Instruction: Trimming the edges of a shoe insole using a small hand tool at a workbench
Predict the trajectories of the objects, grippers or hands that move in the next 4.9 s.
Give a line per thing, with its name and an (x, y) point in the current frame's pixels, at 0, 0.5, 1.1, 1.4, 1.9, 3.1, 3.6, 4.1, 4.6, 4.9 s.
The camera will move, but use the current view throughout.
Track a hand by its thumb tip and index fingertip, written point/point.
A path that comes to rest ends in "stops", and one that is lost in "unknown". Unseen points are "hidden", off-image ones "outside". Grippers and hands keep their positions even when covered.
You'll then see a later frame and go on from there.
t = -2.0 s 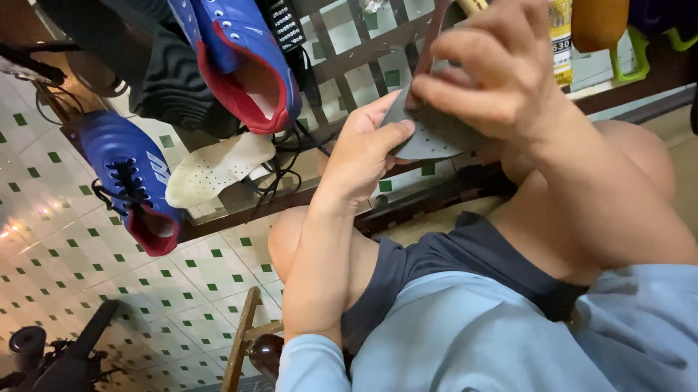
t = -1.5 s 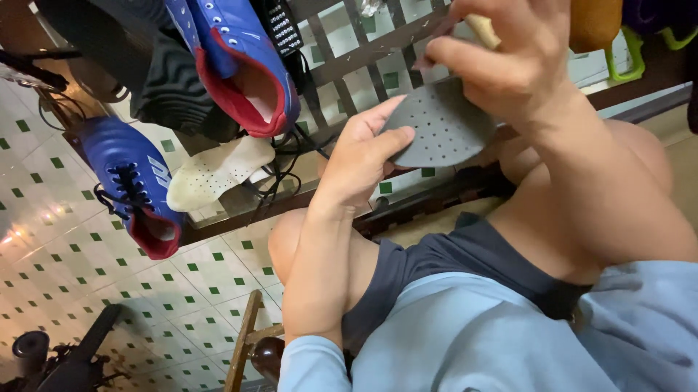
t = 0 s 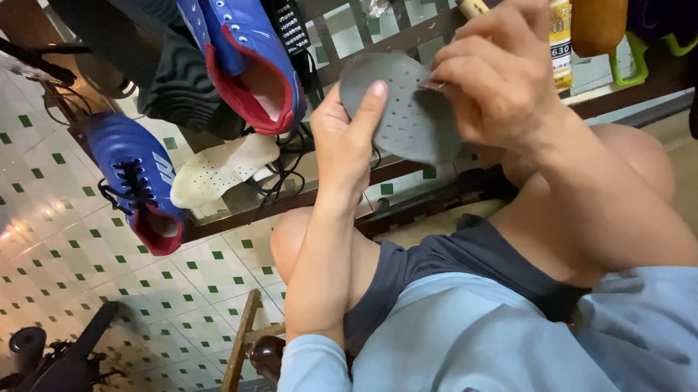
gray perforated insole: (406, 109) (390, 108) (400, 137) (401, 142) (395, 134) (373, 111) (398, 132) (426, 131) (424, 108) (423, 116)
reddish-brown sandpaper strip: (434, 85) (430, 78) (435, 50) (434, 50) (436, 56) (433, 88) (455, 130) (473, 95) (413, 121) (453, 66)
left hand: (382, 87)/(383, 87) (383, 92)/(391, 81) (391, 117)/(400, 97) (392, 120)/(402, 99) (388, 117)/(398, 102) (361, 99)/(367, 74) (336, 108)/(361, 68) (391, 135)/(415, 108) (394, 138)/(415, 96) (391, 139)/(410, 96)
right hand: (434, 69)/(439, 76) (448, 65)/(439, 69) (444, 49)/(430, 63) (430, 50)/(430, 59) (412, 84)/(423, 77) (450, 63)/(446, 75) (472, 125)/(466, 133) (496, 86)/(482, 96) (419, 106)/(424, 111) (411, 98)/(429, 93)

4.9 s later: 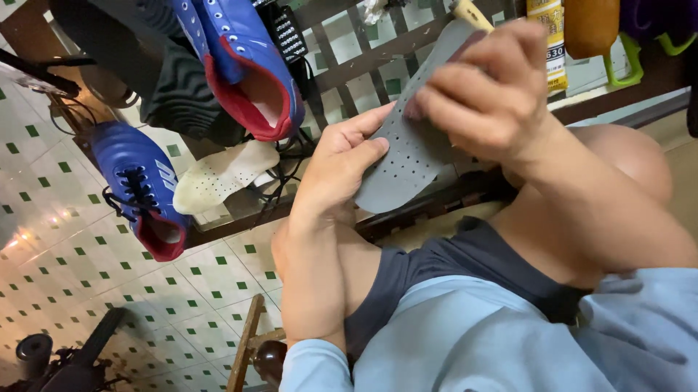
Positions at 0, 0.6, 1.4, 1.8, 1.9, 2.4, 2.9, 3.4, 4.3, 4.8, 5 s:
gray perforated insole: (419, 122) (424, 135) (422, 133) (424, 132) (418, 128) (419, 136) (426, 132) (419, 125) (416, 68) (415, 76) (421, 81)
reddish-brown sandpaper strip: (445, 74) (421, 92) (422, 90) (428, 83) (440, 68) (429, 75) (444, 68) (442, 74) (466, 82) (460, 86) hidden
left hand: (388, 145)/(405, 103) (392, 149)/(411, 107) (394, 142)/(407, 101) (392, 145)/(407, 103) (391, 144)/(407, 101) (393, 145)/(405, 101) (390, 156)/(412, 110) (408, 135)/(425, 105) (397, 112)/(393, 103) (393, 111)/(387, 122) (384, 104)/(390, 118)
right hand: (405, 106)/(423, 100) (413, 89)/(424, 88) (412, 84)/(426, 81) (422, 71)/(433, 79) (413, 105)/(424, 92) (404, 104)/(416, 94) (448, 54)/(444, 61) (420, 104)/(420, 104) (416, 98)/(419, 84) (404, 125)/(403, 108) (408, 126)/(403, 112)

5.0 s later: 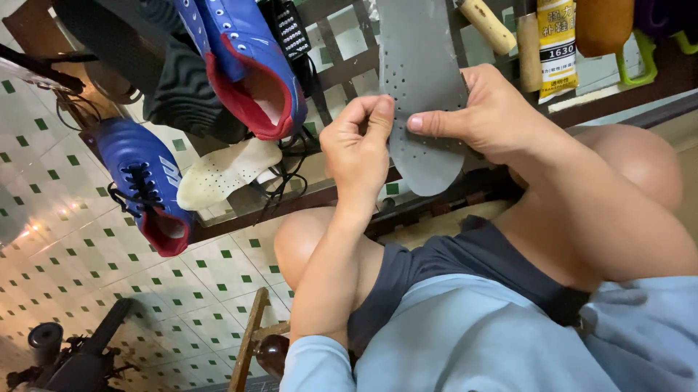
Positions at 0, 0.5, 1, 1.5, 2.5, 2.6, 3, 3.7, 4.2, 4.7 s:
left hand: (384, 100)/(390, 114) (352, 92)/(365, 81) (378, 90)/(380, 109) (405, 107)/(389, 122) (407, 95)/(391, 118) (396, 86)/(386, 119) (394, 102)/(402, 103) (400, 110)/(399, 100) (378, 72)/(366, 120) (399, 87)/(385, 118)

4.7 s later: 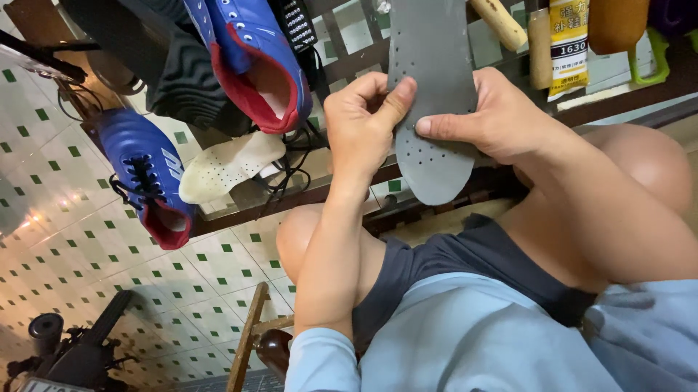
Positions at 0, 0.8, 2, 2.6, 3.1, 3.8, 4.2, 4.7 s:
left hand: (408, 81)/(392, 112) (402, 74)/(387, 113) (399, 71)/(389, 108) (409, 84)/(396, 97) (336, 60)/(396, 99) (385, 68)/(402, 92) (388, 63)/(380, 108) (402, 79)/(390, 99)
right hand: (419, 126)/(414, 108) (420, 123)/(416, 110) (420, 123)/(420, 113) (420, 123)/(416, 108) (421, 131)/(419, 121) (423, 123)/(421, 111) (421, 127)/(424, 122) (423, 127)/(423, 119)

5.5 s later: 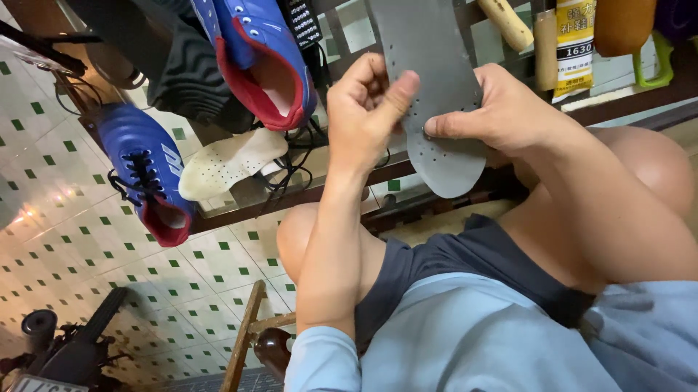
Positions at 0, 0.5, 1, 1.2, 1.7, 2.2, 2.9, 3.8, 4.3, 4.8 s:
gray perforated insole: (431, 74) (420, 89) (430, 76) (423, 82) (424, 78) (417, 87) (426, 78) (427, 73) (424, 77) (413, 66)
left hand: (397, 71)/(393, 98) (331, 44)/(373, 103) (386, 60)/(388, 74) (329, 46)/(368, 79) (385, 61)/(379, 93) (334, 44)/(351, 96) (388, 58)/(379, 83) (385, 65)/(386, 85) (330, 64)/(390, 70) (417, 80)/(413, 73)
right hand: (426, 129)/(428, 119) (429, 144)/(431, 136) (428, 129)/(433, 125) (430, 139)/(429, 130) (427, 134)/(445, 130) (427, 145)/(439, 141) (430, 133)/(439, 129) (428, 132)/(435, 128) (428, 133)/(425, 126) (433, 76)/(451, 63)

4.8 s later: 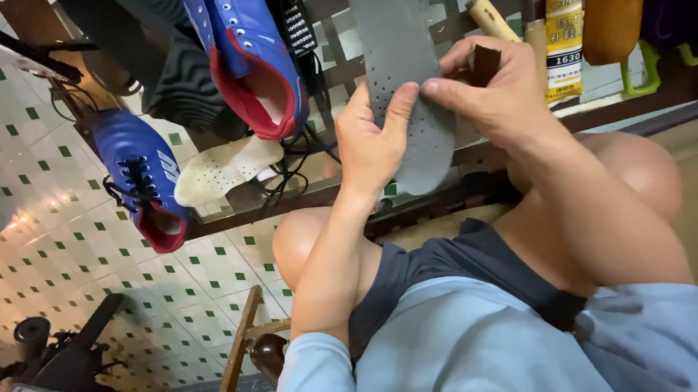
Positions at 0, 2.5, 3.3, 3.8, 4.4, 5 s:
gray perforated insole: (406, 74) (190, 117) (170, 119) (281, 117) (411, 120) (465, 82)
left hand: (410, 89)/(406, 82) (202, 135)/(233, 136) (166, 136)/(210, 117) (310, 120)/(311, 171) (405, 124)/(396, 115) (355, 102)/(371, 70)
right hand: (426, 84)/(443, 71) (448, 44)/(470, 17) (425, 41)/(384, 28) (456, 21)/(471, 39) (421, 69)/(441, 85) (438, 63)/(443, 62)

